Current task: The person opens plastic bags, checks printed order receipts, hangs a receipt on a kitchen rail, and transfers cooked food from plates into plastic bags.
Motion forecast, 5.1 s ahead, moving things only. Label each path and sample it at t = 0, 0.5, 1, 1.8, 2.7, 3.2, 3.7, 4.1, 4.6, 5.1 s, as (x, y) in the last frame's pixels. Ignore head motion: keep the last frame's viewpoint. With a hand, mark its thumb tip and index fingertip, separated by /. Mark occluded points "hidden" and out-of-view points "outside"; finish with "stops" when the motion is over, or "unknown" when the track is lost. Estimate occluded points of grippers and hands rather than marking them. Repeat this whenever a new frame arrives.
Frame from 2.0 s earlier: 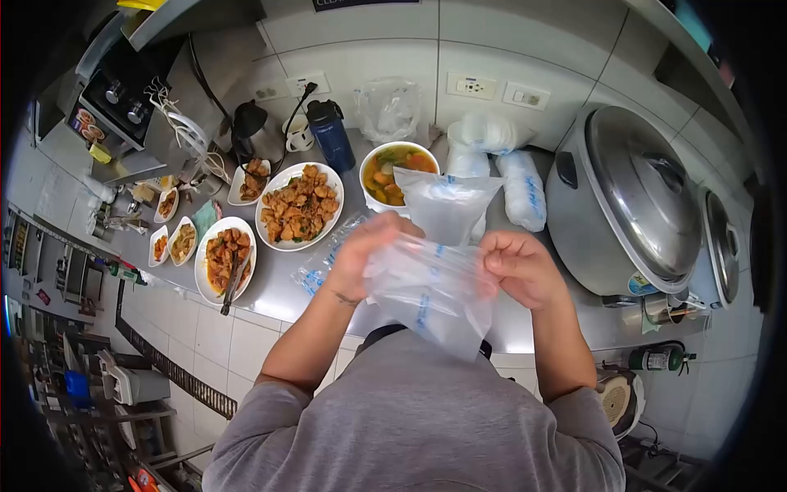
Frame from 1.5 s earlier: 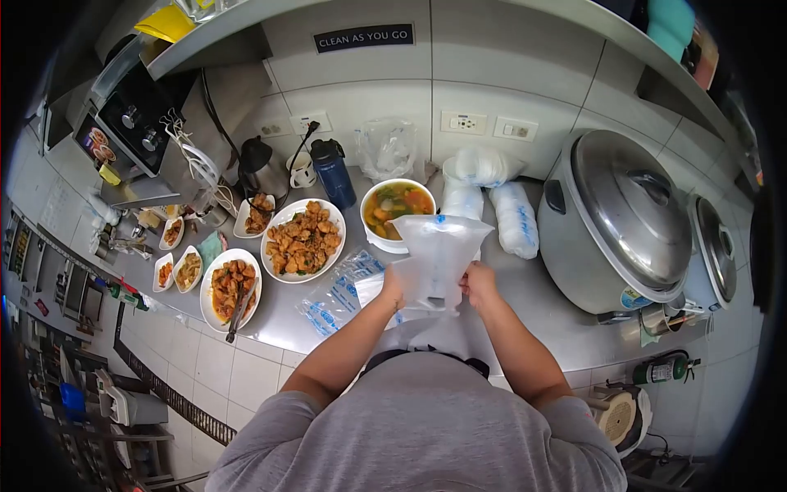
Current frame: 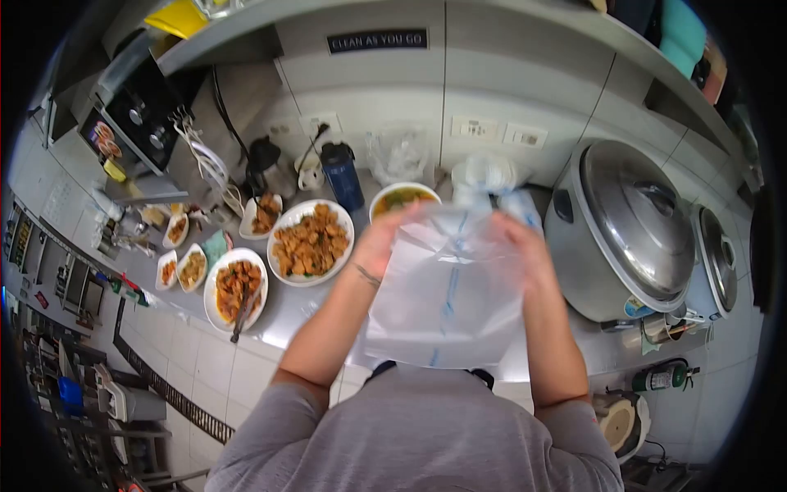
clear plastic bag with blue print: (445, 289) (441, 248) (441, 248) (441, 248) hidden hidden hidden hidden hidden hidden
clear plastic bag with blue print: hidden (396, 326) (376, 375) (398, 388) (452, 259) (449, 246) (449, 246) (449, 246) hidden hidden
clear plastic bag with blue print: hidden hidden hidden hidden hidden (421, 338) (452, 338) (453, 338) (468, 297) (439, 252)
left hand: (415, 208)/(428, 214) (412, 274)/(415, 277) (371, 345)/(369, 315) (396, 355)/(399, 367) (419, 239)/(425, 240) (428, 304)/(423, 294) (451, 328)/(456, 303) (445, 316)/(444, 315) (414, 216)/(429, 219) (381, 292)/(380, 288)
right hand: (499, 219)/(491, 222) (465, 279)/(480, 268) (389, 337)/(395, 319) (418, 346)/(418, 343) (485, 245)/(475, 243) (450, 310)/(464, 287) (450, 328)/(455, 317) (486, 316)/(480, 315) (503, 238)/(494, 237) (476, 281)/(476, 281)

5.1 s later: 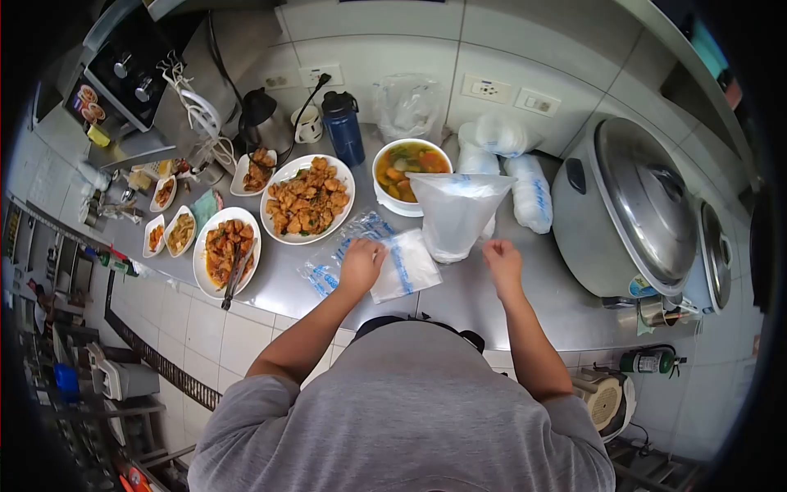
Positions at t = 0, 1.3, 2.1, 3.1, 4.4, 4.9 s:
clear plastic bag with blue print: hidden (442, 296) (481, 249) (460, 199) hidden hidden
clear plastic bag with blue print: hidden hidden hidden (447, 271) (460, 213) (458, 202)
left hand: (386, 252)/(383, 248) (431, 290)/(420, 277) (434, 198)/(443, 207) (431, 262)/(429, 221) (422, 223)/(425, 226) (390, 274)/(394, 269)
right hand: (486, 244)/(486, 245) (471, 280)/(474, 280) (524, 184)/(513, 187) (459, 267)/(467, 262) (475, 222)/(472, 224) (436, 266)/(442, 256)

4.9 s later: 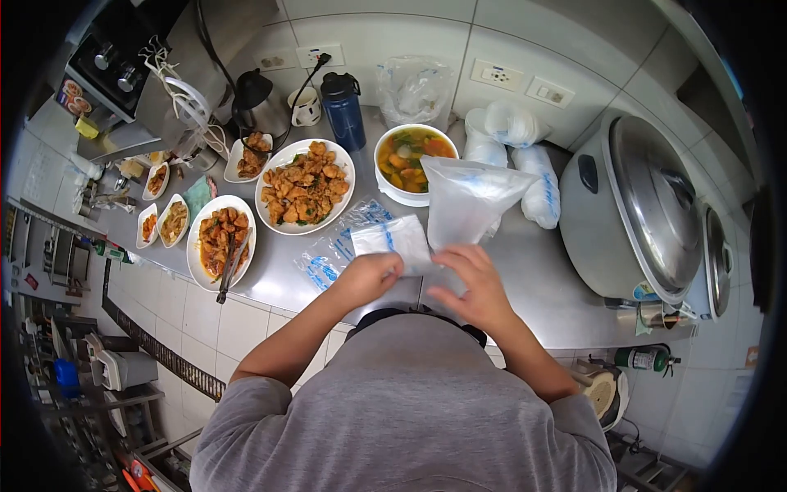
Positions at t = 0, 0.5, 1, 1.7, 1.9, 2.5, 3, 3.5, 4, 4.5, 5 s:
bottle covered with nested plastic bags: (469, 203) (469, 203) (469, 203) (478, 214) (507, 215) (507, 215) (507, 215) (464, 205) (481, 210) (481, 210) (453, 206)
clear plastic bag with blue print: (400, 245) (487, 358) (580, 428) (487, 213) (503, 206) (503, 206) (503, 206) (464, 197) (481, 205) (481, 205) hidden
clear plastic bag with blue print: hidden hidden hidden hidden (406, 273) (482, 322) (492, 321) (481, 318) (503, 317) (502, 333) (458, 202)
left hand: (393, 272)/(397, 267) (421, 290)/(428, 256) (460, 288)/(445, 290) (428, 220)/(432, 222) (405, 214)/(400, 214) (462, 259)/(463, 219) (442, 267)/(449, 238) (459, 229)/(437, 177) (466, 310)/(458, 239) (453, 253)/(450, 268) (423, 225)/(428, 220)
right hand: (444, 269)/(450, 259) (459, 289)/(469, 281) (502, 290)/(500, 288) (477, 216)/(475, 215) (510, 216)/(514, 214) (465, 284)/(484, 246) (497, 271)/(508, 261) (487, 313)/(489, 302) (496, 297)/(505, 285) (532, 301)/(519, 300) (474, 206)/(468, 205)

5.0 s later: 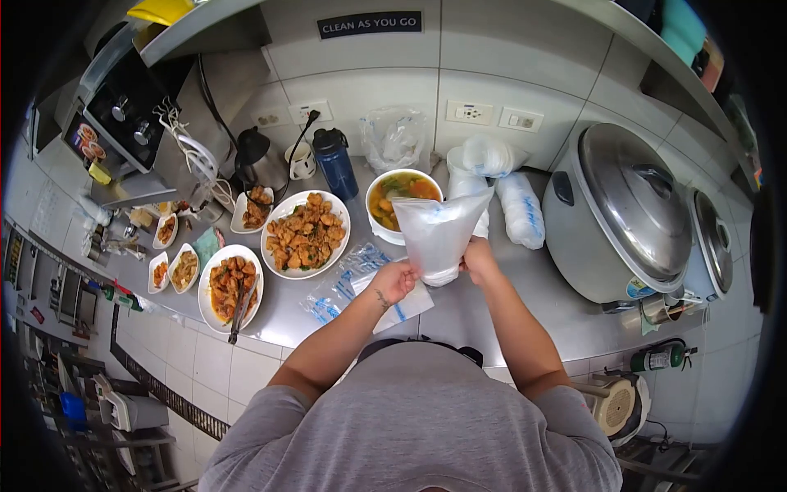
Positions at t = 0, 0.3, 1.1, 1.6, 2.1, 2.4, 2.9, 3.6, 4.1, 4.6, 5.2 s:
bottle covered with nested plastic bags: (438, 239) (443, 243) (481, 249) stops
clear plastic bag with blue print: (439, 234) (442, 239) (483, 241) stops
clear plastic bag with blue print: hidden hidden (383, 291) (416, 361) (455, 348) (456, 335) (470, 310) (441, 274) (406, 272) (422, 296) (458, 341)
left hand: (413, 260)/(418, 255) (417, 255)/(418, 254) (388, 312)/(391, 300) (414, 337)/(408, 319) (456, 326)/(451, 318) (459, 300)/(457, 295) (450, 286)/(449, 293) (429, 255)/(438, 248) (406, 273)/(417, 267) (401, 305)/(381, 254) (433, 300)/(431, 300)
right hand: (457, 237)/(452, 237) (461, 253)/(457, 252) (425, 316)/(428, 302) (433, 323)/(438, 319) (492, 319)/(501, 317) (502, 291)/(507, 293) (542, 268)/(530, 268) (500, 258)/(506, 251) (429, 344)/(432, 319) (464, 307)/(456, 298) (508, 308)/(512, 287)

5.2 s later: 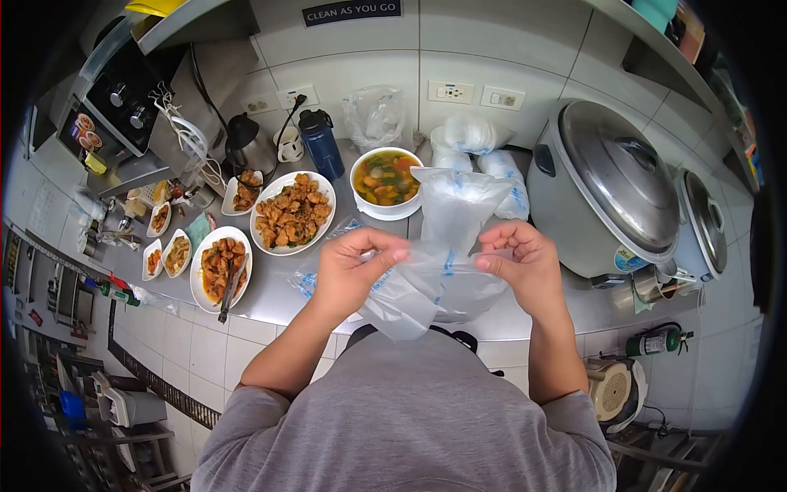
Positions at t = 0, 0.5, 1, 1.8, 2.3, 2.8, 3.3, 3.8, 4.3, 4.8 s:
clear plastic bag with blue print: (427, 287) (439, 293) (452, 220) (472, 203) (472, 203) (472, 203) hidden hidden hidden hidden
clear plastic bag with blue print: hidden hidden hidden (459, 291) (455, 290) (453, 300) (436, 221) (436, 192) stops
clear plastic bag with blue print: hidden hidden hidden hidden hidden hidden hidden (385, 281) (383, 326) (374, 352)
left hand: (403, 249)/(401, 250) (418, 246)/(415, 256) (429, 209)/(435, 209) (450, 283)/(450, 261) (435, 254)/(428, 251) (406, 235)/(396, 251) (430, 221)/(433, 214) (439, 274)/(434, 251) (417, 269)/(420, 241) (365, 230)/(376, 257)
right hand: (480, 259)/(483, 238) (498, 274)/(479, 250) (477, 217)/(472, 224) (465, 269)/(471, 266) (465, 263)/(472, 261) (488, 279)/(484, 286) (471, 224)/(470, 228) (433, 270)/(440, 253) (462, 256)/(466, 260) (478, 268)/(483, 265)

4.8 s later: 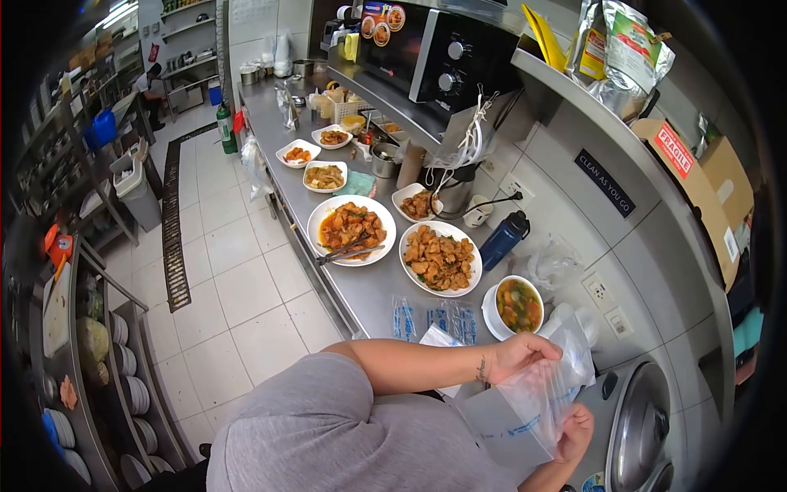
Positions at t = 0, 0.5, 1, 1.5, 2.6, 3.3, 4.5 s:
bottle covered with nested plastic bags: (569, 351) (569, 351) (542, 364) (551, 378) (552, 384) stops
clear plastic bag with blue print: (526, 416) (547, 375) (551, 360) (564, 374) (554, 343) (554, 343) hidden
clear plastic bag with blue print: hidden hidden hidden hidden (462, 348) (508, 389) (549, 383)
left hand: (558, 348)/(548, 366) (541, 355)/(545, 354) (523, 360)/(512, 358) (473, 361)/(479, 353) (473, 336)/(473, 331) (540, 364)/(534, 362) (530, 368)/(534, 369)
right hand: (575, 412)/(571, 414) (565, 378)/(563, 371) (546, 373)/(541, 375) (522, 384)/(551, 382) (482, 349)/(483, 350) (556, 390)/(549, 400) (570, 384)/(566, 379)

